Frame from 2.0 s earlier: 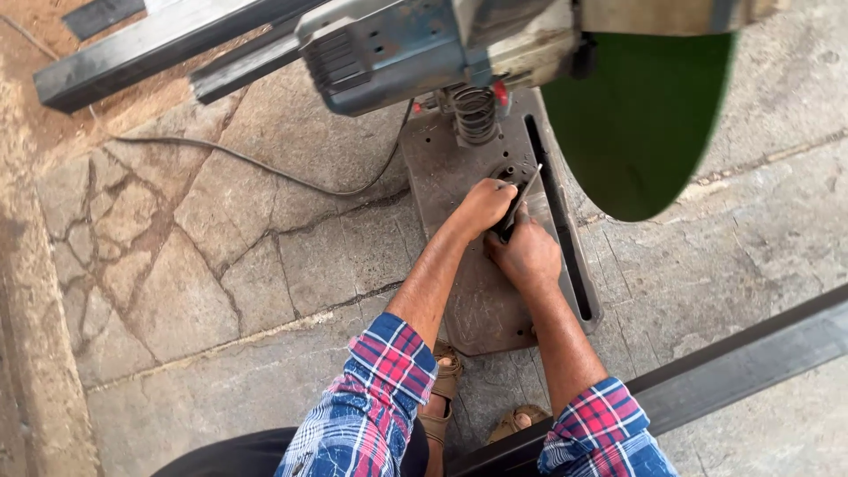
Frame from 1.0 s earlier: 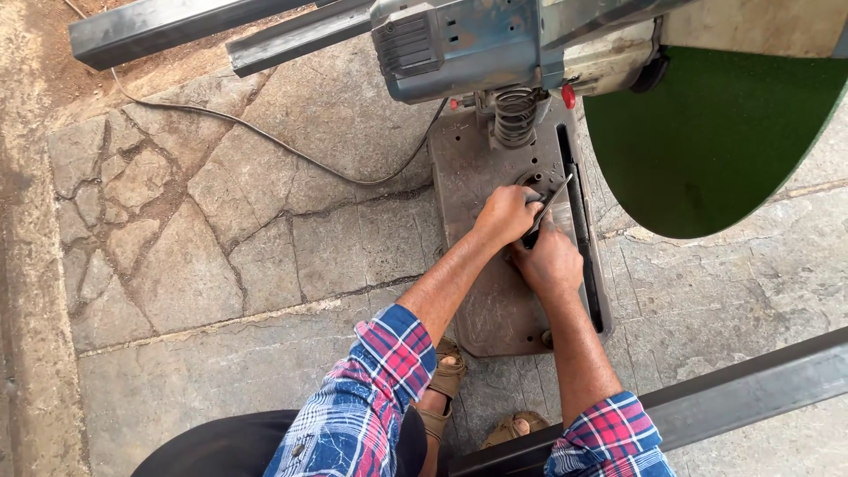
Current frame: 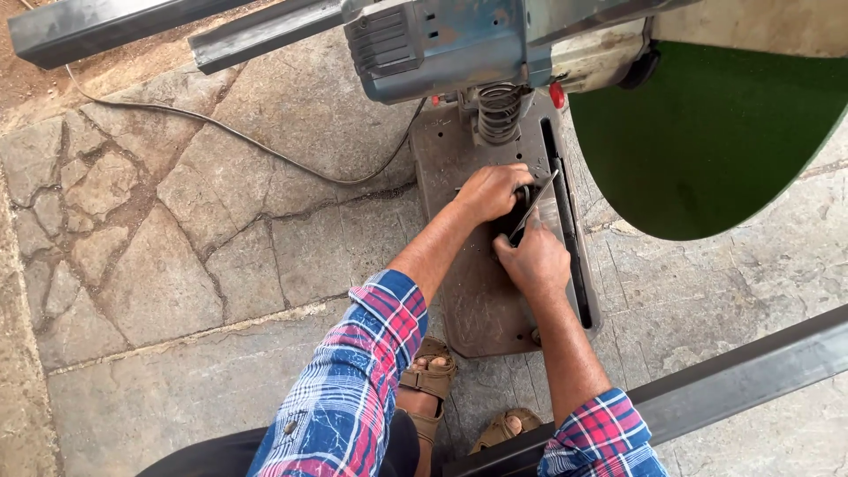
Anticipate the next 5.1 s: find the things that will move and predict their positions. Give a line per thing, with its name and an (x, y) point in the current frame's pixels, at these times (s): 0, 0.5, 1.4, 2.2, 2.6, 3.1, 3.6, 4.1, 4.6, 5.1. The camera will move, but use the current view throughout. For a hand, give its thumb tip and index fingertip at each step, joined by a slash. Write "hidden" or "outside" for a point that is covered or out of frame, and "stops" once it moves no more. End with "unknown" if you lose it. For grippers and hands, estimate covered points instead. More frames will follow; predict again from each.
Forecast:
dark metal hex key: (510, 189) (512, 191) (509, 190) (521, 195) (519, 196) (520, 196) (509, 218) (509, 223) (514, 217) (518, 220)
left hand: (517, 193)/(528, 186) (518, 193)/(521, 183) (515, 195)/(516, 182) (527, 198)/(532, 186) (531, 200)/(529, 194) (537, 196)/(531, 194) (512, 231)/(501, 226) (503, 242)/(488, 231) (501, 238)/(490, 232) (507, 239)/(496, 233)
right hand: (501, 243)/(541, 212) (501, 241)/(540, 208) (501, 243)/(539, 213) (505, 240)/(544, 208) (504, 238)/(539, 216) (508, 246)/(536, 214) (506, 259)/(541, 215) (568, 195)/(601, 190) (570, 185)/(587, 186) (579, 168)/(592, 161)

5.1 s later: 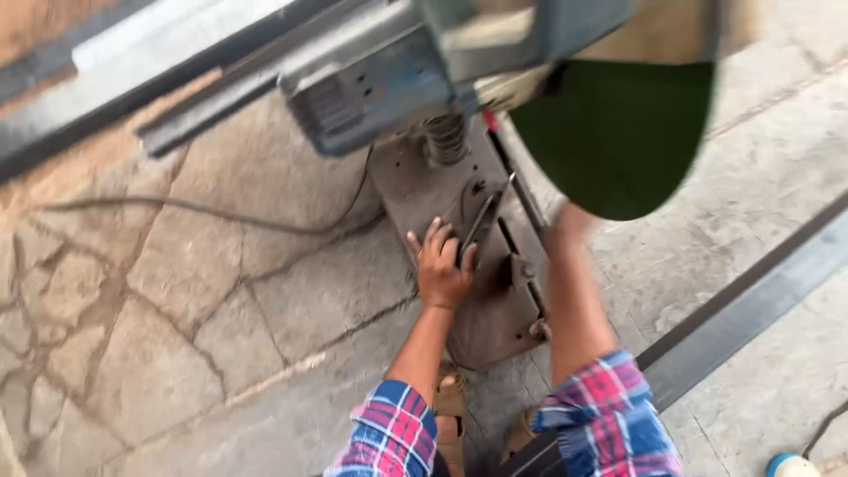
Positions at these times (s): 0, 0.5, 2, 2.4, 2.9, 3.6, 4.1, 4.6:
dark metal hex key: (477, 223) (481, 229) (471, 200) (471, 193) (473, 197) (473, 187) (471, 181) (473, 177)
left hand: (471, 243)/(459, 240) (475, 250)/(462, 247) (462, 213)/(462, 212) (461, 209)/(462, 207) (469, 206)/(466, 205) (478, 180)/(472, 170) stops
right hand: (519, 158)/(530, 148) (514, 209)/(523, 211) (527, 198)/(546, 206) (529, 199)/(545, 215) (530, 199)/(545, 213) (532, 198)/(548, 208) stops

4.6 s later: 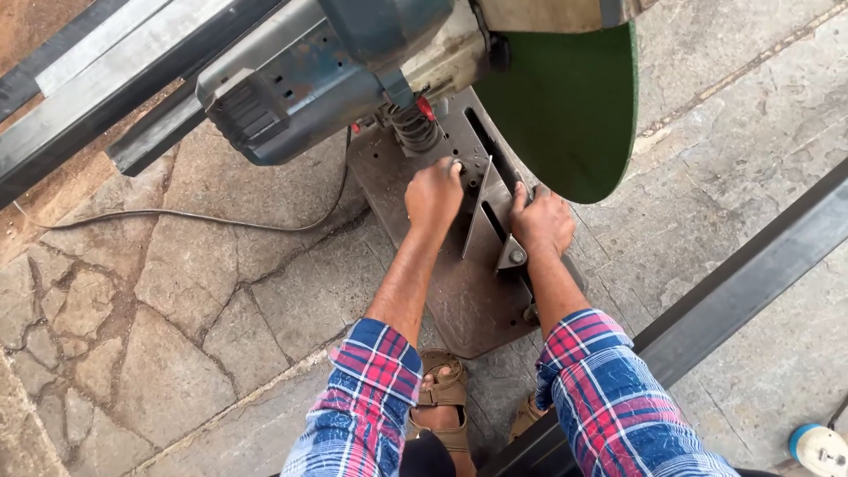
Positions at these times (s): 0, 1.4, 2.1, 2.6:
dark metal hex key: (454, 168) (457, 178) (409, 172) (337, 279)
left hand: (460, 168)/(454, 167) (452, 196)/(451, 188) (432, 170)/(432, 185) (345, 276)/(338, 278)

